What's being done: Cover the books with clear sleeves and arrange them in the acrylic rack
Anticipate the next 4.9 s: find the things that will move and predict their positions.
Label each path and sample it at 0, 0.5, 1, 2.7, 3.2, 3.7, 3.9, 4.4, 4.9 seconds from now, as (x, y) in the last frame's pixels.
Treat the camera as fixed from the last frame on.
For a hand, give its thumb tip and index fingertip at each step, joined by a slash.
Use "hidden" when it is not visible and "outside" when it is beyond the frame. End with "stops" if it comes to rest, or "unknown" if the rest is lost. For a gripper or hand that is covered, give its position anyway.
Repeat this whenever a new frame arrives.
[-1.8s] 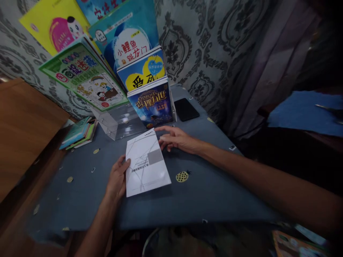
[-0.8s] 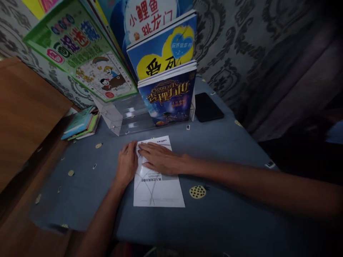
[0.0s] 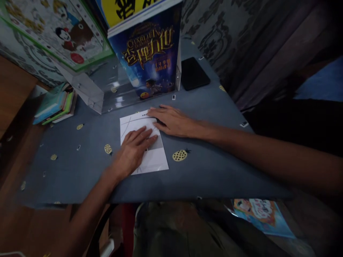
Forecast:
white booklet with gray lines: (142, 139) (141, 146) (139, 162) (142, 158) (141, 161) (141, 154) (116, 154) (82, 136) (6, 37)
left hand: (143, 146)/(156, 138) (151, 156)/(165, 150) (133, 134)/(125, 133) (147, 191)/(162, 180) (133, 149)/(127, 137) unknown
right hand: (154, 123)/(144, 116) (153, 120)/(144, 113) (157, 104)/(150, 101) unknown

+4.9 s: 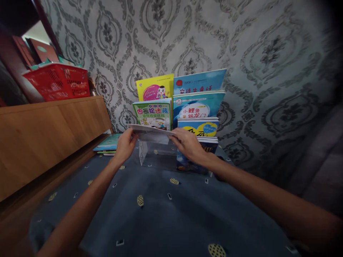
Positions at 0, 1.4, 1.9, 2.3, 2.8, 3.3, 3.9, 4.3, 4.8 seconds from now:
white booklet with gray lines: (153, 135) (155, 126) (154, 121) (154, 124) stops
left hand: (136, 135)/(138, 135) (139, 122)/(142, 121) (140, 122)/(142, 120) (141, 123)/(141, 121) (141, 122)/(137, 120) (144, 123)/(141, 117) (145, 122)/(142, 121) (142, 135)/(140, 128) (116, 146)/(114, 144)
right hand: (170, 136)/(167, 139) (169, 119)/(167, 123) (170, 115)/(167, 116) (170, 116)/(168, 117) (171, 115)/(168, 116) (163, 147)/(162, 149) (167, 165)/(166, 167) (159, 184)/(157, 188) (157, 185)/(153, 188)

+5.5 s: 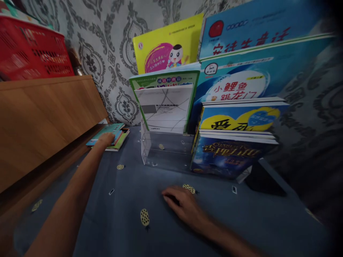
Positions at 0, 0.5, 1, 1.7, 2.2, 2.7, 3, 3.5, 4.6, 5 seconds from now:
teal Journey to the West book: (110, 133) (109, 134) (108, 136) (107, 139) (106, 148) (118, 183) (117, 183) (136, 212) (155, 229) (153, 232)
right hand: (165, 195)/(161, 200) (165, 196)/(161, 200) (166, 196)/(160, 199) (165, 196)/(160, 199) (166, 196)/(160, 198) (165, 196)/(159, 198) (164, 196)/(159, 197) (159, 213)/(153, 209) (173, 213)/(168, 195) (175, 214)/(169, 197)

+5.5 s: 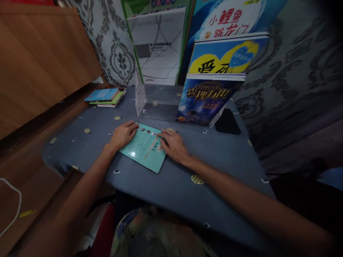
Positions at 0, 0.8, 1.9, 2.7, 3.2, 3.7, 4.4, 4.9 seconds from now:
teal Journey to the West book: (145, 146) (148, 150) (153, 151) (157, 150) (152, 148) (155, 149) (157, 149) (157, 143)
left hand: (135, 129)/(139, 125) (136, 140)/(137, 133) (170, 172)/(167, 156) (138, 137)/(143, 134) (132, 132)/(138, 130) (134, 133)/(137, 125) (155, 170)/(157, 157) (147, 156)/(150, 158)
right hand: (161, 139)/(155, 135) (163, 135)/(156, 132) (165, 135)/(162, 133) (148, 142)/(145, 139) (127, 160)/(121, 160) (142, 139)/(134, 136) (155, 136)/(148, 132) (166, 131)/(164, 139)

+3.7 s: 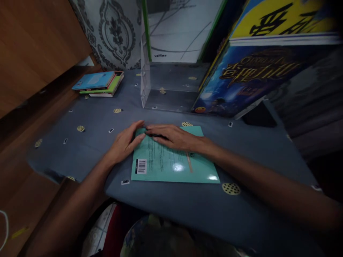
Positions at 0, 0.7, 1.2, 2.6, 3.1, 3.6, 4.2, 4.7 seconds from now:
teal Journey to the West book: (173, 154) (175, 153) (181, 150) (170, 152) stops
left hand: (144, 134)/(145, 121) (175, 182)/(177, 164) (173, 173)/(172, 171) (145, 136)/(139, 147) (151, 123)/(154, 119) (150, 123)/(154, 119) (173, 137)/(179, 131) (181, 194)/(196, 184)
right hand: (153, 139)/(142, 135) (169, 134)/(159, 129) (190, 131)/(183, 139) (189, 134)/(197, 141) (176, 135)/(169, 132) (174, 134)/(167, 123) (191, 130)/(180, 122) (190, 131)/(179, 123)

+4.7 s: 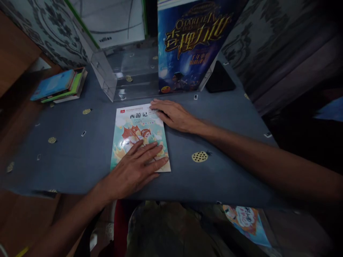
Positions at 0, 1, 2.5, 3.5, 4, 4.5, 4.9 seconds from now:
teal Journey to the West book: (139, 137) (137, 139) (138, 139) (118, 135) (117, 133) stops
left hand: (156, 174)/(166, 161) (135, 184)/(142, 168) (177, 171)/(172, 155) (124, 109)/(132, 101) (126, 107)/(131, 101) (141, 121)/(138, 116) (146, 132)/(145, 123)
right hand: (157, 114)/(147, 108) (162, 174)/(150, 136) (156, 127)/(151, 109) (147, 113)/(135, 110) (148, 125)/(138, 119) (152, 121)/(139, 112) (155, 116)/(141, 112)

